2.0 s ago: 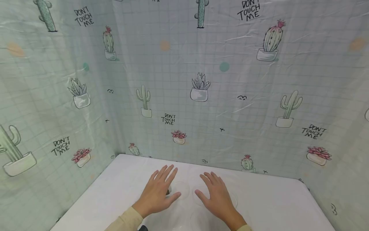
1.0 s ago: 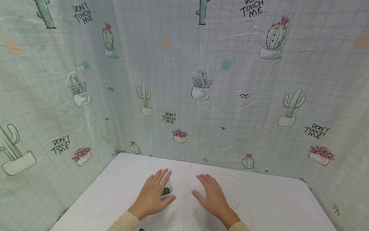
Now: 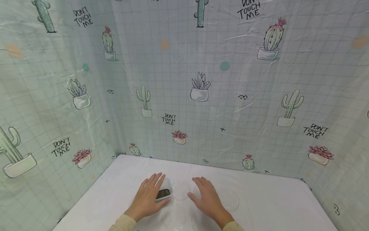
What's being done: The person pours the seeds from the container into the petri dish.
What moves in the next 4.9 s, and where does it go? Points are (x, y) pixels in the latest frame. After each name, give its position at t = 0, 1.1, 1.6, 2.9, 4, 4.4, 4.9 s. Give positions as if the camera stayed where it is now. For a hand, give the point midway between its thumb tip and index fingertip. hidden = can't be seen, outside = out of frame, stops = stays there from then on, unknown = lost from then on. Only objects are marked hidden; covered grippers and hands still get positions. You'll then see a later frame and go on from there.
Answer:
small translucent plastic container: (164, 191) (164, 191) (164, 191) (161, 188) (162, 183) (164, 183) (166, 182)
pile of dark seeds: (163, 194) (163, 194) (163, 194) (159, 190) (159, 184) (162, 185) (164, 183)
left hand: (166, 188) (163, 189) (162, 189) (158, 188) (159, 183) (161, 181) (163, 180)

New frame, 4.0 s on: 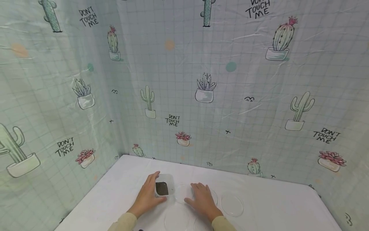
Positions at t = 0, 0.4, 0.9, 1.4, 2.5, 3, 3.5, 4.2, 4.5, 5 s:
small translucent plastic container: (165, 186) (167, 186) (169, 184) (172, 183) (176, 184) (177, 183) (178, 183) (179, 183) stops
pile of dark seeds: (162, 188) (165, 189) (167, 187) (169, 186) (172, 184) (172, 184) (173, 182) (175, 182) (175, 184) hidden
left hand: (162, 185) (163, 184) (166, 183) (168, 182) (172, 181) (173, 181) (174, 180) (176, 180) stops

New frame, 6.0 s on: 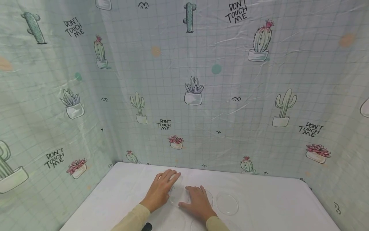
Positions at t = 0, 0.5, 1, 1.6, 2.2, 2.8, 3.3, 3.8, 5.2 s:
small translucent plastic container: (175, 186) (175, 186) (175, 186) (176, 186) (177, 186) (175, 185) (173, 184) (170, 183) (159, 185)
pile of dark seeds: hidden hidden hidden (174, 190) (176, 193) (178, 198) stops
left hand: (174, 183) (173, 184) (175, 182) (176, 182) (177, 182) (174, 181) (170, 182) (166, 182) (156, 184)

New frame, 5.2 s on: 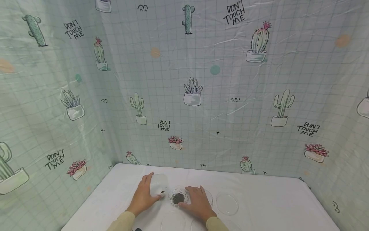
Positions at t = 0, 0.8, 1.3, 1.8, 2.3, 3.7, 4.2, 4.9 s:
left hand: (156, 185) (152, 186) (150, 187) (151, 185) (150, 185) (156, 190) (160, 195) (165, 203)

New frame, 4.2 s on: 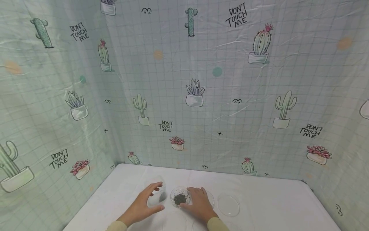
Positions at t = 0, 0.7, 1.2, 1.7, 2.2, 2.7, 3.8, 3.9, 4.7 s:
clear petri dish lid: (175, 225) (175, 225) (175, 225) (175, 225) (175, 225) (175, 223) (170, 214) (171, 213) (174, 206)
left hand: (162, 195) (166, 203) (169, 208) (170, 215) (173, 221) (174, 222) (171, 213) (171, 211) (175, 206)
right hand: (182, 197) (183, 197) (183, 197) (183, 197) (183, 197) (183, 197) (182, 196) (182, 195) (190, 194)

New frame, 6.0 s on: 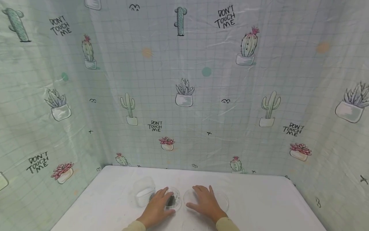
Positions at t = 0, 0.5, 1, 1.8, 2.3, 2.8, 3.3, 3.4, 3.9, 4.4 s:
left hand: (173, 203) (173, 201) (173, 199) (171, 200) (169, 197) (164, 195) (158, 192) (157, 192) (152, 191) (148, 190)
right hand: (189, 196) (190, 197) (191, 198) (194, 200) stops

